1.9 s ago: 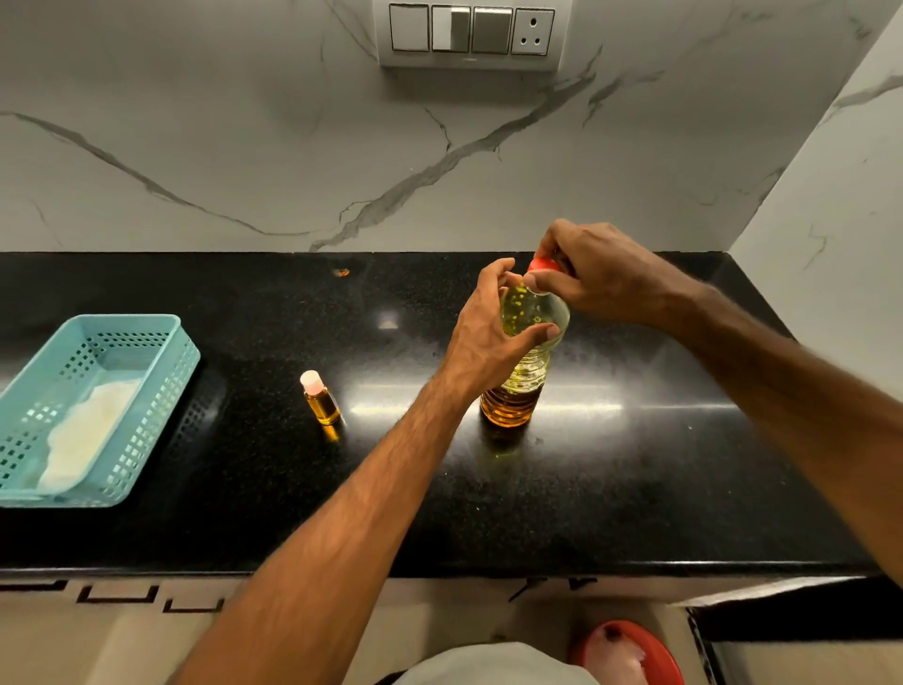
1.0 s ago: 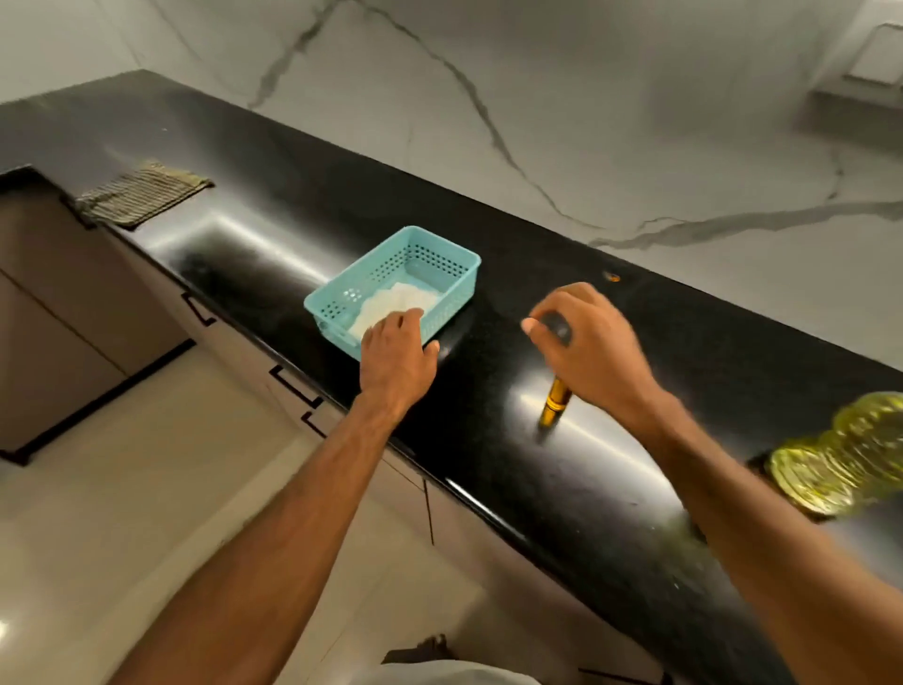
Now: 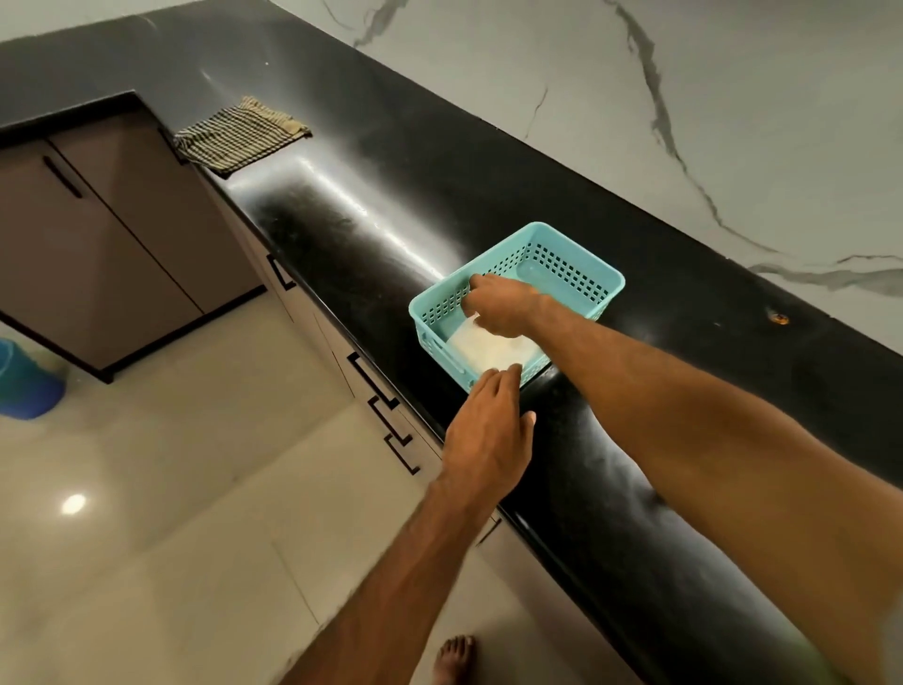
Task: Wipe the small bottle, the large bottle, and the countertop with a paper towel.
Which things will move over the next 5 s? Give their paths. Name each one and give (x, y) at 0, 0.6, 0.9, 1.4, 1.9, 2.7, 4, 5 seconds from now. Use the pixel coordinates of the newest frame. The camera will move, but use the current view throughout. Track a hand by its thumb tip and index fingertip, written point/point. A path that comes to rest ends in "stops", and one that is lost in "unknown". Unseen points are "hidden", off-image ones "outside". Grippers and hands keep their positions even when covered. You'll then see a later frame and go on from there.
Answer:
small oil bottle with pink cap: (716, 472) (716, 472) (716, 472) (716, 472) (746, 499) (883, 561) outside outside
white paper towel: (490, 343) (526, 307) (575, 323) outside (855, 524) outside outside (901, 582)
left hand: (536, 405)/(516, 353) (525, 347)/(515, 328) (567, 340)/(563, 317) (796, 474)/(768, 441) (800, 488)/(778, 478) outside outside outside
right hand: (477, 318)/(466, 305) (539, 277)/(535, 287) (562, 299)/(562, 294) outside (871, 572)/(888, 512) outside outside outside

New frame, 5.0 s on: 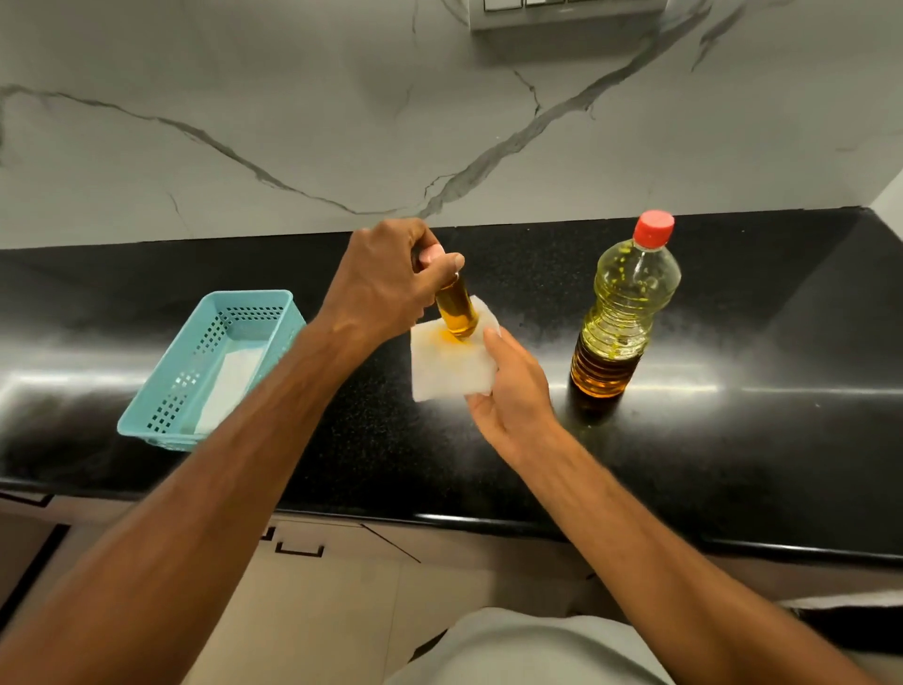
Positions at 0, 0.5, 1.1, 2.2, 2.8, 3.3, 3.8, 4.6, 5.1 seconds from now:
small oil bottle with pink cap: (450, 298) (455, 295) (439, 341) (478, 364) stops
white paper towel: (451, 356) (477, 266) (512, 380) (693, 262) (667, 245) (664, 239) (691, 243) (654, 246) (637, 260)
left hand: (461, 251)/(438, 251) (468, 246)/(439, 255) (443, 313)/(430, 319) (630, 244)/(591, 210) (663, 230)/(661, 206) (659, 237)/(663, 212) (670, 238)/(645, 209) (633, 267)/(650, 230) (629, 263)/(623, 232)
right hand: (485, 331)/(467, 314) (483, 296)/(473, 267) (548, 350)/(519, 336) (706, 256)/(695, 231) (668, 251)/(655, 220) (666, 236)/(638, 229) (715, 220)/(688, 211) (670, 218)/(638, 223) (646, 256)/(618, 271)

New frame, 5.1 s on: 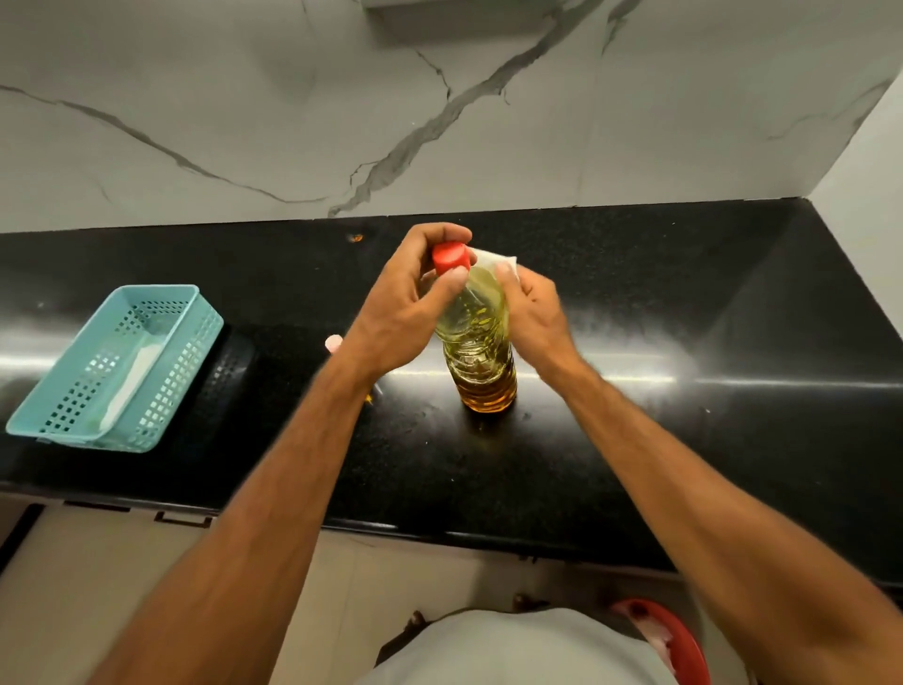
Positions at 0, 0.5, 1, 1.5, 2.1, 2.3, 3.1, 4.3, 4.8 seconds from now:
large oil bottle with red cap: (477, 336) (460, 344) (445, 313) (442, 326) (439, 339) (450, 364) (428, 279) (388, 249) (410, 261)
white paper towel: (495, 266) (494, 313) (494, 300) (469, 304) (392, 371) (396, 411) (513, 306) (441, 389) (492, 385)
left hand: (463, 273)/(464, 239) (458, 241)/(440, 263) (442, 203)/(437, 217) (453, 227)/(448, 235) (464, 247)/(457, 248) (465, 277)/(473, 266) (418, 120)/(402, 147) (342, 70)/(309, 94) (364, 77)/(339, 102)
right hand: (504, 262)/(476, 277) (499, 322)/(476, 322) (497, 298)/(468, 307) (467, 294)/(440, 314) (430, 336)/(412, 349) (434, 351)/(425, 359) (492, 356)/(486, 336) (461, 414)/(439, 384) (516, 352)/(491, 347)

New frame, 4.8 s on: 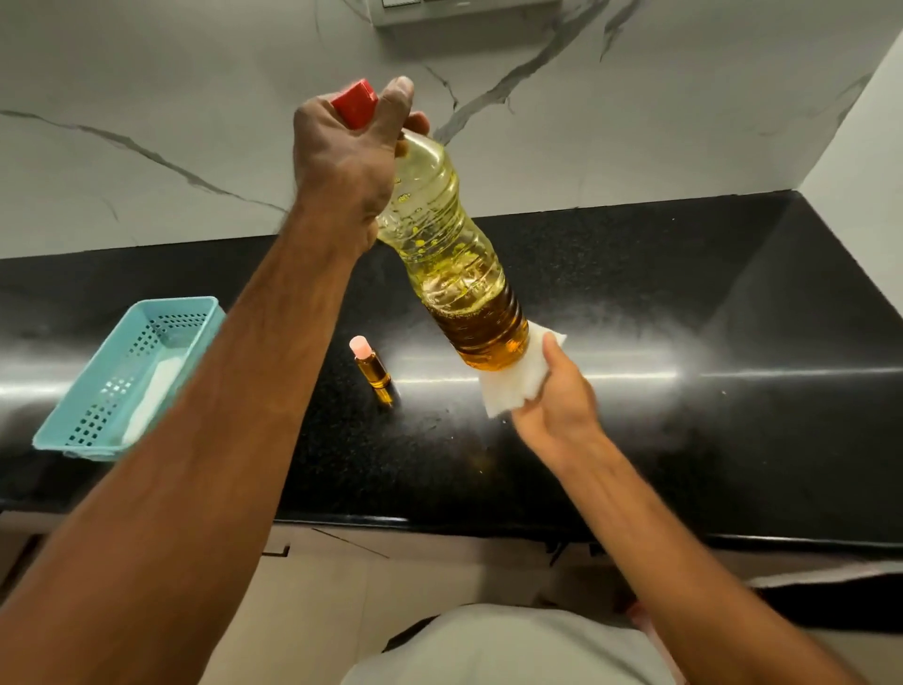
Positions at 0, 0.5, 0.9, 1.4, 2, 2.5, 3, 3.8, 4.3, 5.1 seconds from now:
large oil bottle with red cap: (446, 251) (438, 247) (453, 247) (528, 277) (520, 291) (502, 280) (508, 249) (514, 228) (570, 283) (569, 290)
white paper towel: (519, 373) (492, 362) (586, 301) (576, 420) (568, 424) (590, 437) (625, 368) (468, 384) (498, 426) (497, 378)
left hand: (409, 79)/(387, 102) (414, 70)/(400, 99) (427, 89)/(416, 120) (561, 180)/(531, 189) (549, 193)/(525, 206) (518, 175)/(496, 191) (524, 135)/(504, 148) (540, 112)/(515, 121) (607, 193)/(579, 202) (386, 343)/(361, 326)
right hand: (542, 339)/(516, 337) (507, 334)/(486, 330) (621, 278)/(594, 278) (552, 456)/(564, 422) (537, 442)/(555, 402) (557, 461)/(579, 428) (585, 384)/(614, 356) (438, 410)/(457, 372) (465, 453)/(485, 407) (457, 400)/(488, 365)

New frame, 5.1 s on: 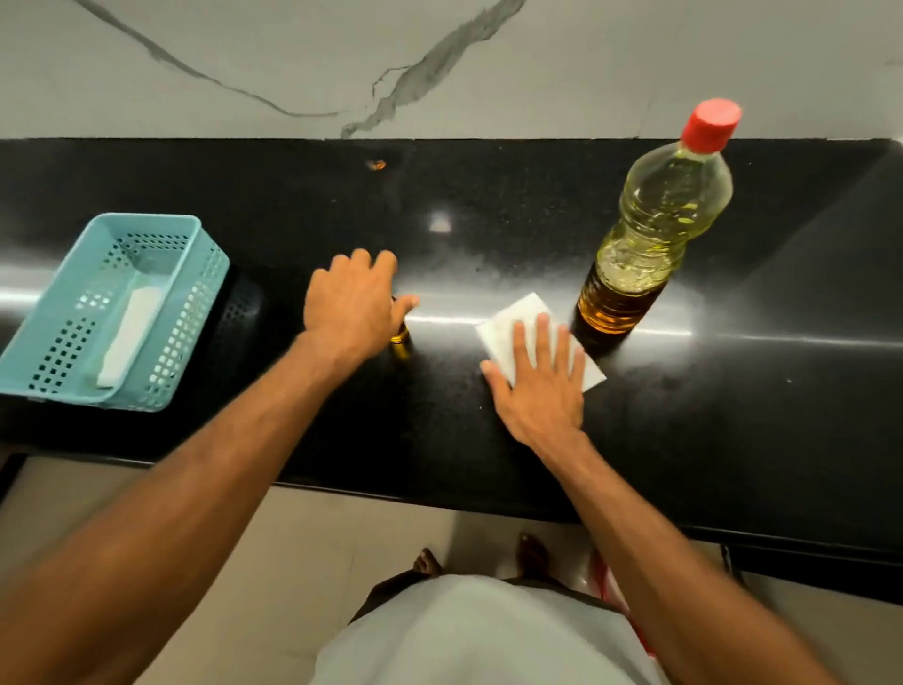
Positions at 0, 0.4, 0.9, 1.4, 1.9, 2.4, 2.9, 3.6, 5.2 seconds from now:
small oil bottle with pink cap: (397, 325) (386, 315) (279, 226) (189, 230) (257, 283) (346, 312) (356, 319) (355, 321) hidden
white paper towel: (535, 343) (514, 313) (483, 255) (376, 253) (483, 381) (392, 407) (660, 409) (440, 401) (801, 605)
left hand: (414, 297)/(383, 272) (403, 303)/(379, 296) (314, 208)/(283, 205) (236, 202)/(208, 202) (304, 257)/(277, 253) (383, 282)/(363, 275) (393, 289)/(373, 280) (388, 297)/(375, 273) (837, 516)/(867, 462)
right hand: (489, 366)/(524, 326) (477, 334)/(509, 297) (440, 269)/(476, 250) (331, 283)/(370, 259) (438, 401)/(478, 364) (339, 440)/(377, 392) (613, 401)/(664, 382) (402, 422)/(427, 376) (809, 645)/(808, 623)

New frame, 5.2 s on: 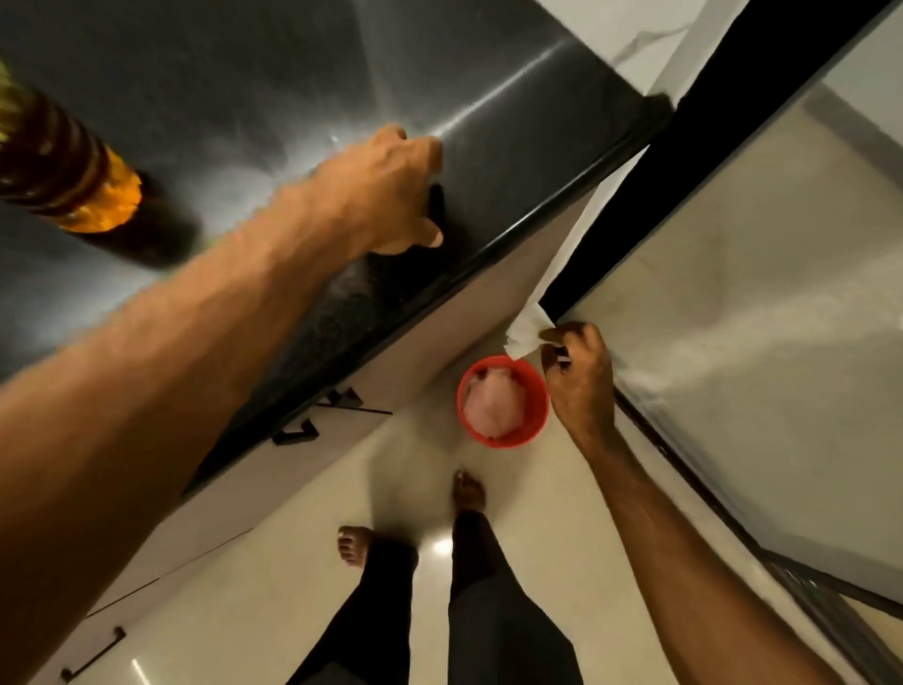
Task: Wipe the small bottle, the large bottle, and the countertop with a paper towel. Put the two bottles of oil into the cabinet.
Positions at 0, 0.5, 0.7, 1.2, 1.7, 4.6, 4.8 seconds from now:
white paper towel: (528, 331) (503, 386) (497, 399) (497, 399) hidden hidden hidden

